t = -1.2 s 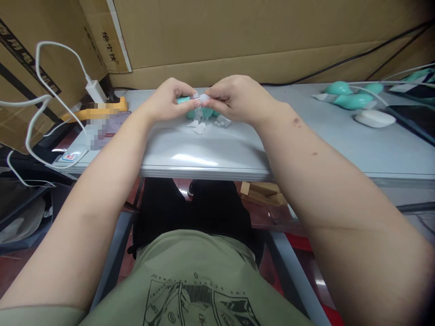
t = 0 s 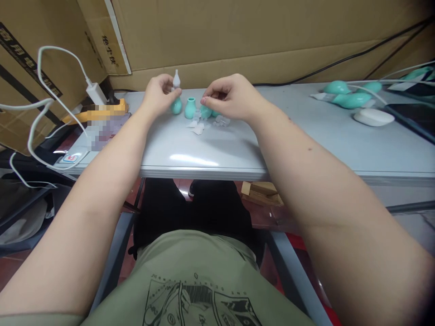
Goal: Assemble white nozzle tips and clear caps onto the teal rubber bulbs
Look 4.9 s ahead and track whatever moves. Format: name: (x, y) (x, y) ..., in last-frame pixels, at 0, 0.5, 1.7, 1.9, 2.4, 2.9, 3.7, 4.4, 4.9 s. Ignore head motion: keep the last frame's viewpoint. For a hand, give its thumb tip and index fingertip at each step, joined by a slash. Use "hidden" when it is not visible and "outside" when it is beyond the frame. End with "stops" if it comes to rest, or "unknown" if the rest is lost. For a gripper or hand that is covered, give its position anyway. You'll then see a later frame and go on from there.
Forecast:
white nozzle tip: hidden hidden (203, 123) (198, 98) (198, 99) stops
left hand: (177, 94)/(175, 88) (209, 133)/(213, 115) (199, 126)/(202, 124) (201, 101)/(195, 100) (202, 102)/(196, 100) (198, 105)/(196, 103) stops
right hand: (190, 107)/(197, 106) (192, 115)/(195, 111) (206, 127)/(211, 124) (204, 119)/(208, 120) (216, 118)/(205, 123) (212, 119)/(203, 122) (215, 114)/(208, 123) (213, 118)/(206, 126) (217, 109)/(209, 108)

